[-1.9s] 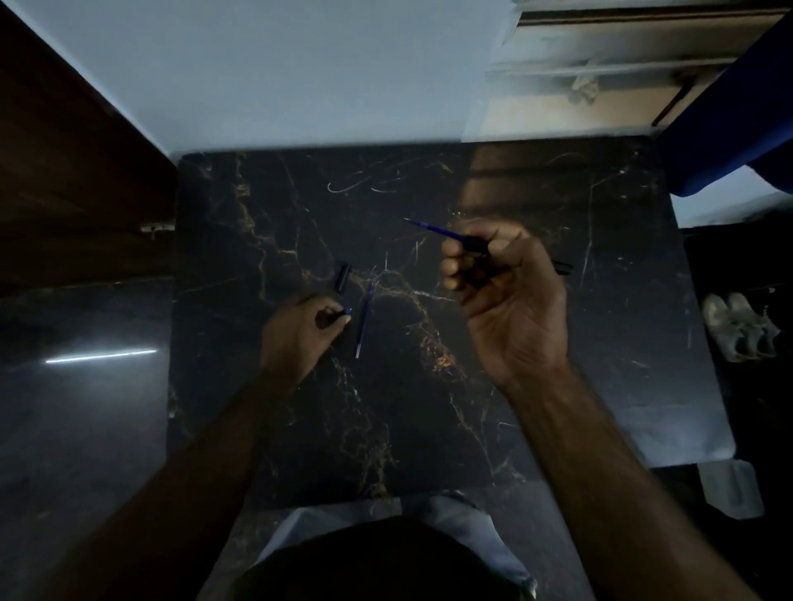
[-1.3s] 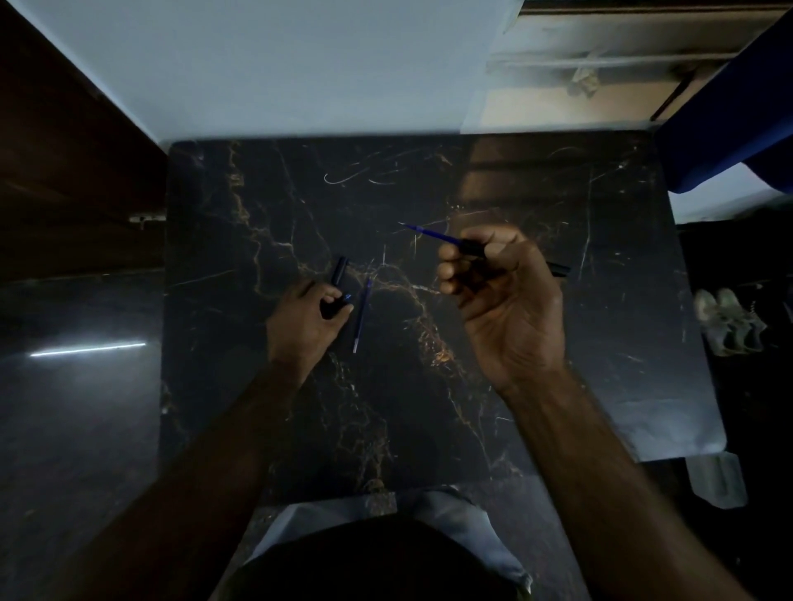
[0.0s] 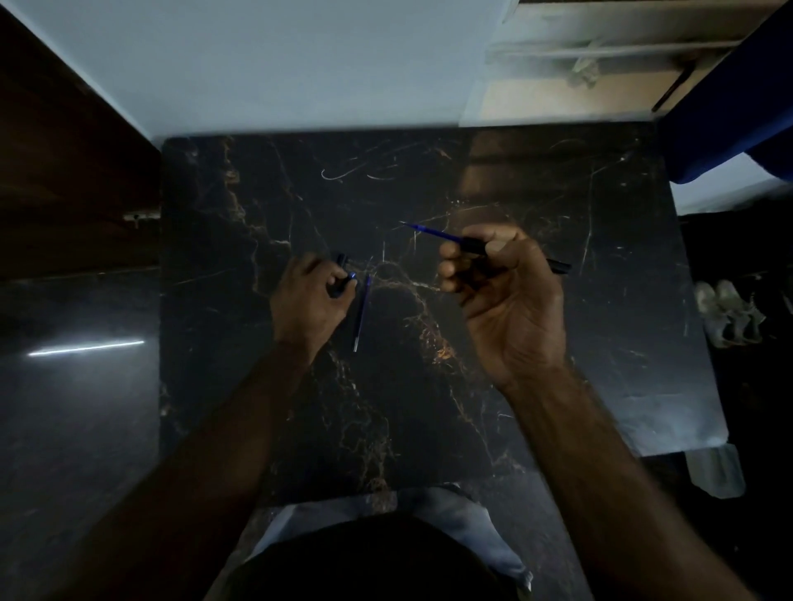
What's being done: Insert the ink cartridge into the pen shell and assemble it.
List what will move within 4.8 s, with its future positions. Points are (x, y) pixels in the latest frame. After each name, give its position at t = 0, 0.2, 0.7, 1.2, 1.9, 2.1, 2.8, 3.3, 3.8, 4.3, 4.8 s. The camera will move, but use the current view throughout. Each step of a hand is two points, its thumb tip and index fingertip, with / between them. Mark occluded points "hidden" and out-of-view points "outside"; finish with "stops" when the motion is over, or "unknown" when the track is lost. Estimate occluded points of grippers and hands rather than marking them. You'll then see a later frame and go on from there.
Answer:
black pen barrel: (515, 257) (518, 255) (516, 252) (515, 254) (500, 225) (502, 234) (511, 272) (519, 280) (517, 279) (520, 283) (567, 271)
blue ink cartridge: (446, 235) (448, 233) (447, 229) (446, 233) (441, 195) (381, 166) (308, 288) (311, 287) stops
blue ink cartridge: (362, 312) (362, 312) (362, 312) (362, 312) (362, 312) (362, 312) (362, 312) (362, 312) (364, 307) (365, 310) (414, 249)
pen grip section with blue tip: (341, 284) (337, 269) (320, 267) (318, 269) (326, 272) stops
left hand: (351, 283)/(339, 283) (349, 270)/(339, 269) (331, 268)/(321, 264) (331, 267)/(321, 261) (414, 182)/(422, 165) (318, 144)/(318, 133) (314, 255)/(303, 255) (312, 248)/(303, 255) (378, 321)/(365, 321) (366, 323)/(356, 328) (431, 247)/(439, 253)
right hand: (485, 250)/(465, 241) (488, 247)/(468, 238) (487, 245)/(467, 236) (485, 247)/(465, 238) (470, 208)/(448, 197) (472, 219)/(454, 208) (482, 261)/(466, 256) (492, 266)/(473, 261) (488, 269)/(482, 266) (492, 274)/(488, 275) (542, 259)/(529, 265)

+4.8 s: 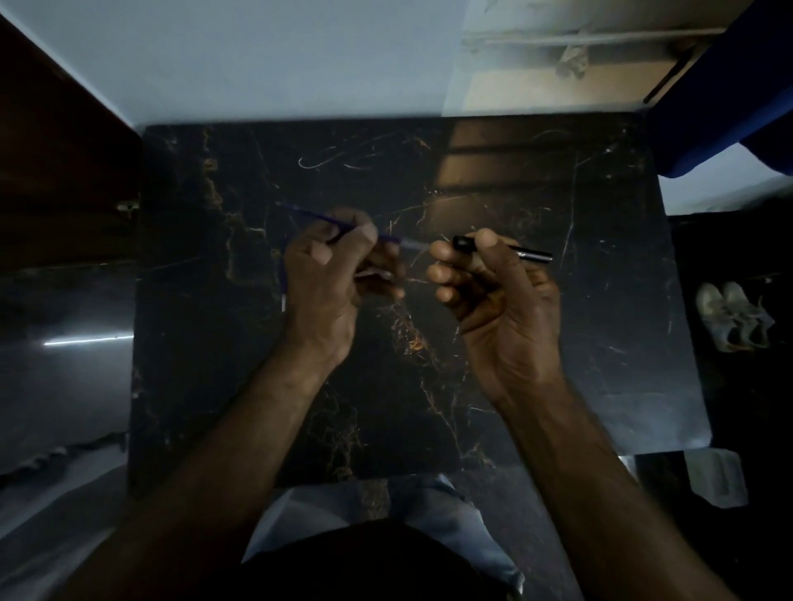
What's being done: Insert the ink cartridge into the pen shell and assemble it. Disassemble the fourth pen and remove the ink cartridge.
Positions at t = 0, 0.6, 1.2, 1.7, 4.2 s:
black pen barrel: (502, 250) (455, 255) (405, 283) (408, 285) (454, 263)
blue ink cartridge: (353, 228) (276, 217) (311, 268) (324, 270) (338, 231)
pen grip section with blue tip: (299, 261) (299, 261) (299, 261) (299, 261) (339, 219)
left hand: (372, 227)/(377, 233) (361, 224)/(360, 227) (342, 238)/(394, 252) (369, 270)/(402, 251) (348, 219)/(349, 215)
right hand: (480, 240)/(461, 244) (441, 242)/(413, 250) (386, 271)/(373, 278) (387, 271)/(368, 277) (426, 248)/(419, 244)

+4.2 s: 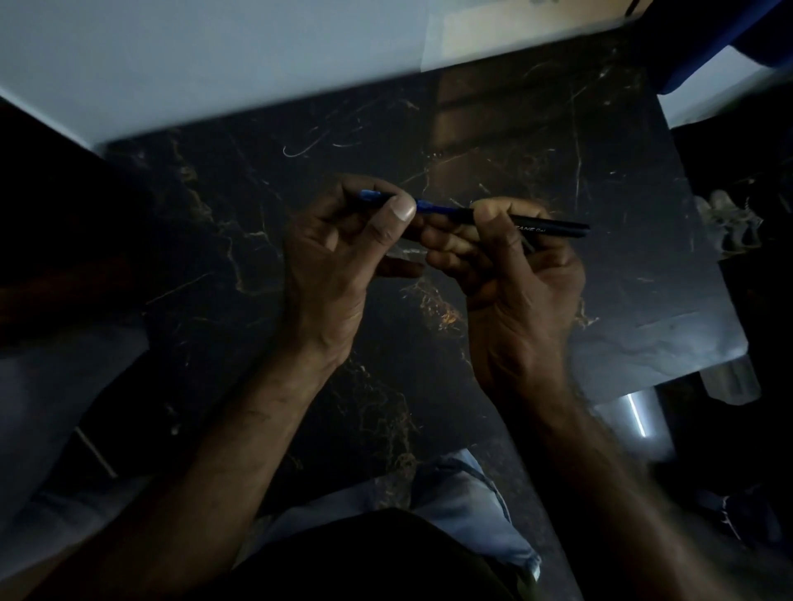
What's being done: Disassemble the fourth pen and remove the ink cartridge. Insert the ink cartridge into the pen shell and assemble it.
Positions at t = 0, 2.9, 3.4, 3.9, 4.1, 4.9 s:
black pen barrel: (520, 223) (490, 213) (441, 223) (406, 231) (398, 241) (480, 227)
pen grip section with blue tip: (385, 200) (369, 206) (344, 220) (326, 229) (325, 249) (410, 238)
left hand: (398, 198)/(397, 192) (388, 214)/(382, 174) unknown
right hand: (485, 213)/(476, 210) (465, 216)/(460, 227) unknown

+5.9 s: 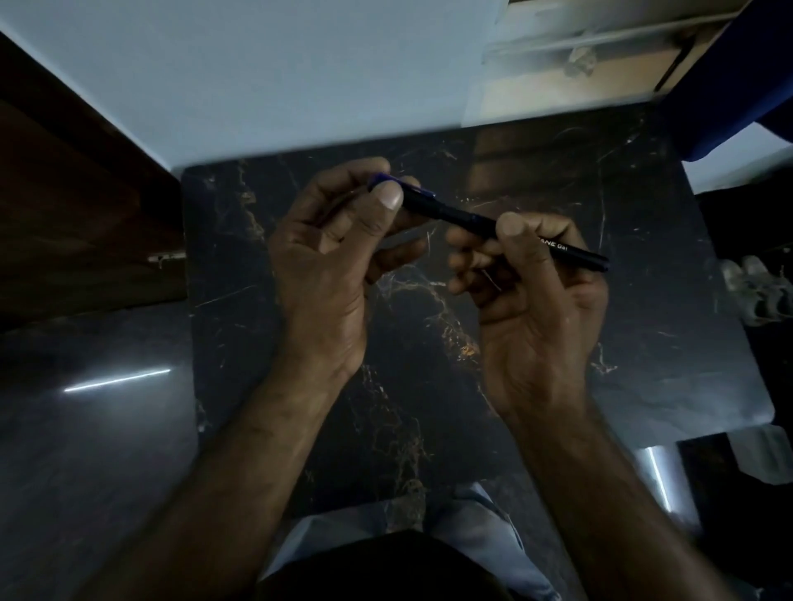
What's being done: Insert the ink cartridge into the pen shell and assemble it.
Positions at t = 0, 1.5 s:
black pen barrel: (539, 245) (369, 314)
black pen cap: (406, 195) (347, 274)
left hand: (387, 198)/(381, 176) (281, 306)/(287, 294)
right hand: (500, 228)/(502, 231) (352, 295)/(368, 297)

